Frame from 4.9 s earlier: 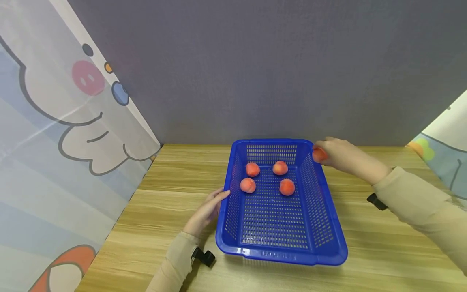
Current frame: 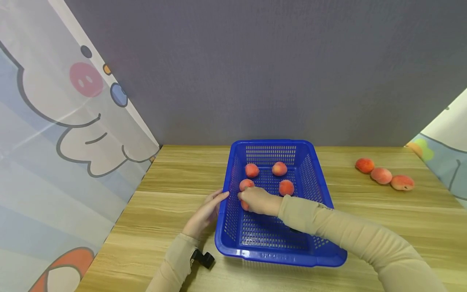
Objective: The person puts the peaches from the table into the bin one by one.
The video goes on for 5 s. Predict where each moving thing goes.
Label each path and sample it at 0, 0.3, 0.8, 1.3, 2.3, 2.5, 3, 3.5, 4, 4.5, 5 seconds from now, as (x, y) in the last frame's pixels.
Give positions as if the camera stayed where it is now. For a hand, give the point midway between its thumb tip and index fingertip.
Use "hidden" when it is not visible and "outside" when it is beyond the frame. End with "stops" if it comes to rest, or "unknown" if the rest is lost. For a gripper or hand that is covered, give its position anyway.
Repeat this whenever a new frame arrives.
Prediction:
right hand: (243, 187) (239, 196) (242, 202) (245, 202) (265, 167) (273, 161) (297, 151) (318, 149) (342, 150) (366, 155) (381, 158)

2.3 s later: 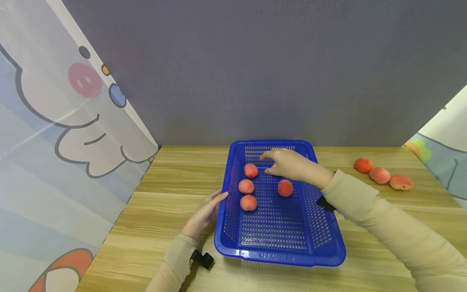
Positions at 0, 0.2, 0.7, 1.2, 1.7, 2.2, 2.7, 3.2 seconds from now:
right hand: (264, 167) (272, 161) (296, 151) (316, 149) (340, 149) (364, 155) (379, 158) (392, 165)

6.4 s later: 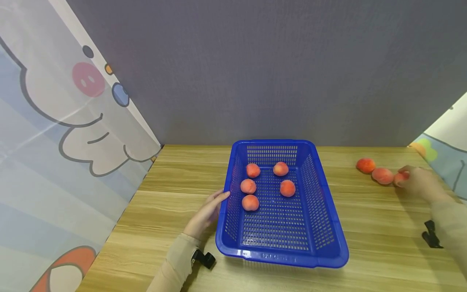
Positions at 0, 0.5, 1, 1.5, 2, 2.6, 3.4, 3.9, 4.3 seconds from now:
pink peach with dark spot: hidden hidden (406, 167) (403, 158) (393, 150) (377, 142) (349, 137) (327, 139) (303, 149)

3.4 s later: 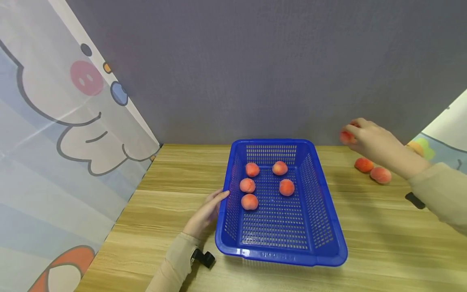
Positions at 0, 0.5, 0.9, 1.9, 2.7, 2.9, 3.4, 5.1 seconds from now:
pink peach with dark spot: (348, 136) (327, 139) (302, 148) (273, 171) (267, 191) (270, 198) (274, 200) (279, 203)
right hand: (351, 139) (328, 142) (304, 150) (273, 175) (266, 195) (268, 202) (275, 202) (281, 206)

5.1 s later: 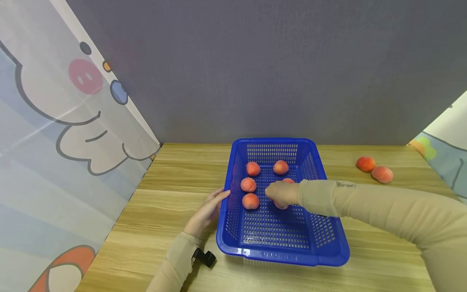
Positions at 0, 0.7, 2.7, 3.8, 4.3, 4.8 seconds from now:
right hand: (283, 205) (283, 206) (283, 203) (309, 154) (330, 143) (346, 142)

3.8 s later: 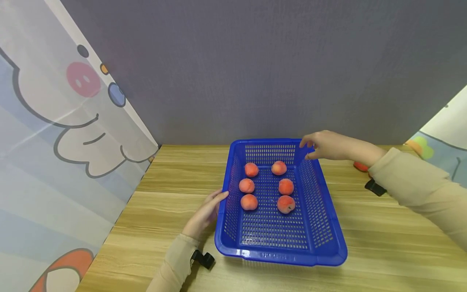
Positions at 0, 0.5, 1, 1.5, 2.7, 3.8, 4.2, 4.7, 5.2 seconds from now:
deep red peach: (361, 166) (361, 166) (361, 166) (361, 166) (361, 166) (359, 161) (359, 160) (358, 158) (355, 149)
right hand: (306, 154) (326, 143) (343, 142) (352, 146) (362, 155) (364, 161) (363, 161) (362, 159) (357, 149)

